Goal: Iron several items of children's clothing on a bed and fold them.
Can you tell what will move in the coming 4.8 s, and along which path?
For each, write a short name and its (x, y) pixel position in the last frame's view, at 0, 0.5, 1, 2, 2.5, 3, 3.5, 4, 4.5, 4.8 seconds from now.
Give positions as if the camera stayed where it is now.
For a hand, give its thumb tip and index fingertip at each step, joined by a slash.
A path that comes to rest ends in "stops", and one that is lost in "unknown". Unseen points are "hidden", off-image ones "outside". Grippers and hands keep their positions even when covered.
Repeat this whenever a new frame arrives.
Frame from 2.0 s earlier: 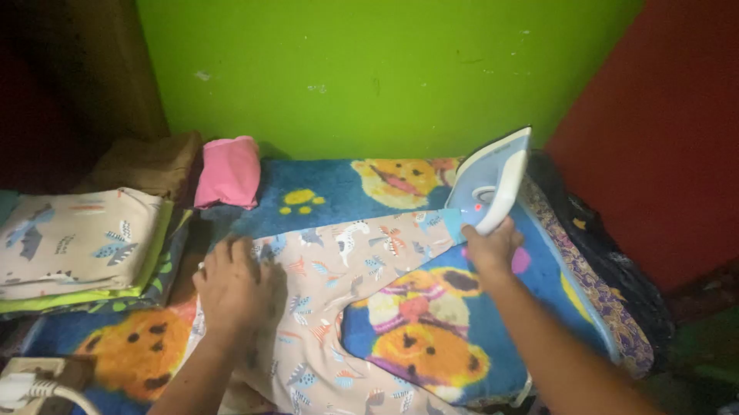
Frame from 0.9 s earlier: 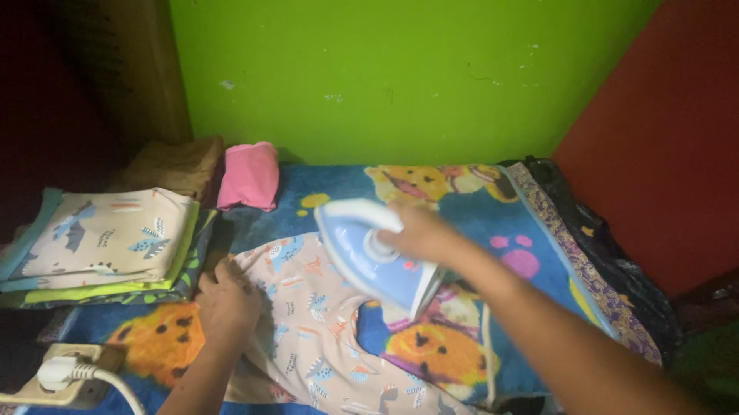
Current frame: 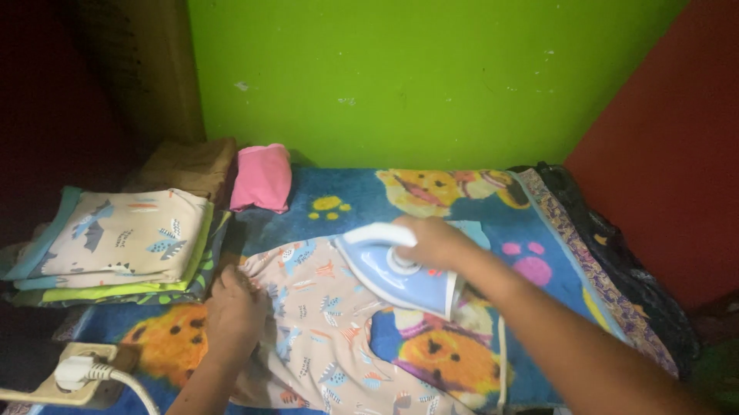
blue and white iron: (401, 270) (447, 246) (439, 262) (339, 264) (315, 287) (304, 298) (298, 303) (442, 259) (326, 284) (410, 254)
beige dinosaur-print children's pants: (329, 323) (334, 314) (334, 317) (324, 329) (315, 345) (307, 357) (304, 361) (330, 316) (332, 334) (329, 313)
left hand: (262, 291)/(230, 266) (262, 294)/(236, 296) (247, 280)/(237, 291) (247, 280)/(239, 297) (242, 287)/(235, 300) (237, 292)/(234, 303) (239, 294)/(235, 303) stops
right hand: (398, 254)/(394, 231) (447, 227)/(455, 212) (445, 247)/(446, 223) (333, 246)/(351, 226) (287, 262)/(314, 254) (275, 276)/(304, 286) (274, 279)/(304, 265) (438, 245)/(447, 223) (332, 272)/(328, 252) (417, 237)/(414, 222)

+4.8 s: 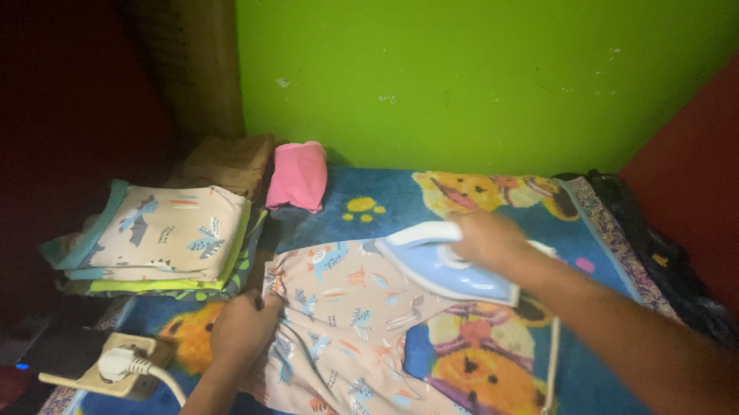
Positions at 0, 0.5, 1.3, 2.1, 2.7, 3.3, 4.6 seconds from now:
blue and white iron: (448, 265) (474, 255) (345, 279) (454, 275) (420, 271) (543, 278) (596, 249)
beige dinosaur-print children's pants: (360, 320) (364, 317) (351, 342) (361, 320) (357, 317) (357, 311) (382, 301)
left hand: (275, 297)/(263, 304) (277, 299)/(264, 308) (273, 294)/(264, 303) (272, 292)/(262, 302) (269, 287)/(258, 299) (268, 290)/(249, 295) (289, 277)/(300, 267)
right hand: (457, 248)/(453, 231) (478, 244)/(473, 221) (318, 242)/(350, 261) (439, 243)/(455, 244) (405, 243)/(422, 239) (527, 251)/(528, 244) (548, 269)/(596, 253)

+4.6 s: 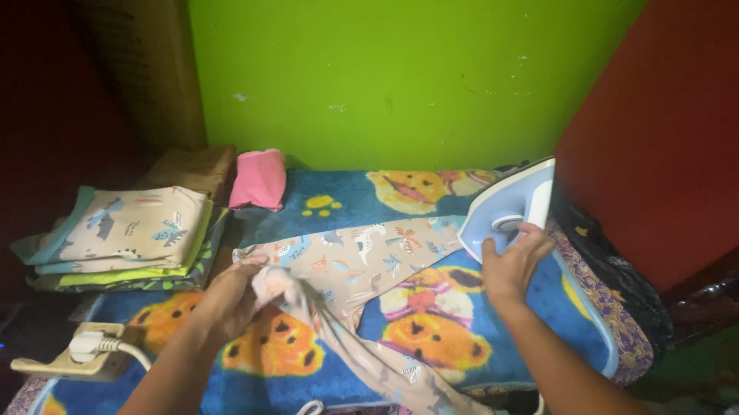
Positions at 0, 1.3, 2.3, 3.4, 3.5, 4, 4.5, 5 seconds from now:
blue and white iron: (510, 213) (509, 210) (509, 210) (509, 210) (509, 210) (512, 218) (516, 216) (528, 208)
beige dinosaur-print children's pants: (346, 282) (346, 262) (341, 250) (345, 269) stops
left hand: (259, 265)/(269, 257) (273, 228)/(279, 212) (244, 253)/(238, 242) (246, 270)/(247, 280) (255, 274)/(258, 285) (248, 263)/(240, 265) (246, 257)/(238, 266) (251, 269)/(237, 264)
right hand: (488, 242)/(523, 224) (351, 296)/(359, 286) (449, 235)/(449, 219) (453, 247)/(456, 250) (457, 241)/(461, 244) (480, 254)/(484, 259) (515, 243)/(526, 247) (514, 254)/(550, 265)

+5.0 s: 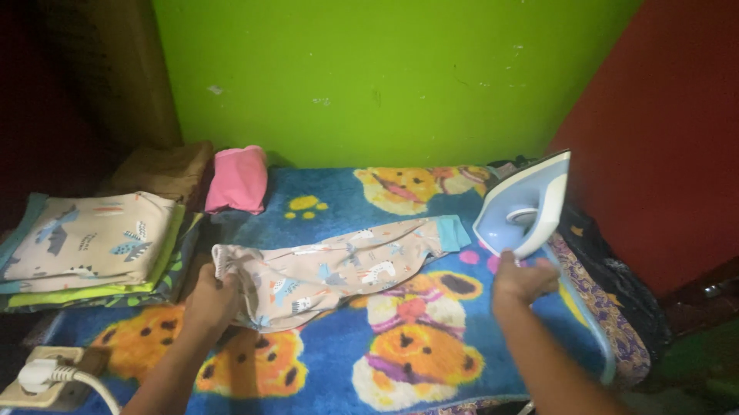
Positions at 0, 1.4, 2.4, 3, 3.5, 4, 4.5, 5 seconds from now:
beige dinosaur-print children's pants: (335, 271) (345, 270) (340, 266) (348, 278) (351, 283) (351, 276) (352, 271) (350, 263)
left hand: (233, 275)/(218, 269) (228, 271)/(220, 269) (274, 286)/(270, 275) (266, 293)/(248, 277) (265, 302)/(210, 291) (234, 253)/(221, 268) (282, 272)/(268, 254) (371, 304)/(334, 283)
right hand: (508, 251)/(545, 262) (460, 242)/(483, 233) (349, 284)/(350, 252) (377, 285)/(364, 289) (438, 278)/(442, 281) (458, 249)/(471, 235) (451, 256)/(472, 241) (454, 251)/(465, 236)

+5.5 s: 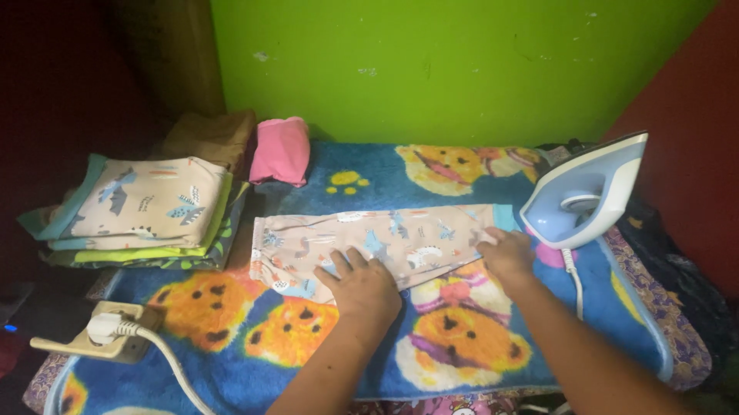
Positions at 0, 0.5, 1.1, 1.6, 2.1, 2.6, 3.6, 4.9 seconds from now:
blue and white iron: (584, 196) (584, 196) (584, 196) (584, 196) (584, 201) (540, 192) (462, 252) (335, 262)
beige dinosaur-print children's pants: (375, 246) (377, 254) (381, 254) (376, 253) (374, 257) (374, 257) (374, 257) (407, 249)
left hand: (380, 281)/(367, 267) (349, 264)/(316, 242) (297, 263)/(266, 249) (277, 265)/(258, 250) (336, 259)/(307, 221) (352, 276)/(319, 232) (358, 285)/(316, 238) (264, 260)/(253, 280)
right hand: (478, 244)/(486, 232) (484, 252)/(499, 228) (497, 251)/(497, 238) (501, 234)/(503, 215) (560, 239)/(596, 241) (542, 193)/(554, 178) (453, 242)/(444, 225) (314, 231)/(337, 232)

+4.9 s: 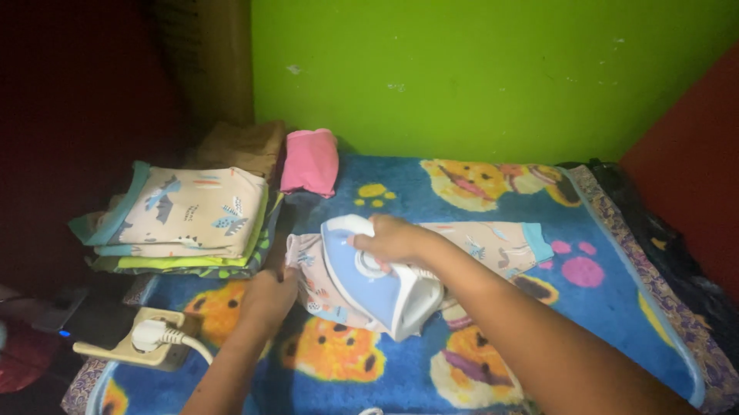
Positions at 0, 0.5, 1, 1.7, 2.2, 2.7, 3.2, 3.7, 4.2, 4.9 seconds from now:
blue and white iron: (376, 274) (359, 304) (390, 263) (396, 281) (490, 259) (369, 266) (523, 259) (552, 268) (570, 211) (584, 222)
beige dinosaur-print children's pants: (439, 263) (440, 255) (369, 293) (393, 270) (388, 269) (421, 275) (398, 275) stops
left hand: (294, 268)/(281, 287) (293, 273)/(291, 289) (298, 268)/(280, 281) (292, 269)/(298, 279) (287, 253)/(280, 273) (291, 261)/(285, 277) (353, 256)/(339, 226) (379, 285)/(351, 250) (374, 285)/(349, 250) (379, 280)/(357, 246)
right hand: (349, 242)/(368, 244) (331, 264)/(342, 269) (379, 239)/(389, 218) (405, 272)/(399, 254) (493, 243)/(499, 228) (350, 230)/(375, 227) (508, 224)/(534, 225) (543, 227)/(570, 237) (585, 211)/(594, 201) (546, 266)/(602, 267)

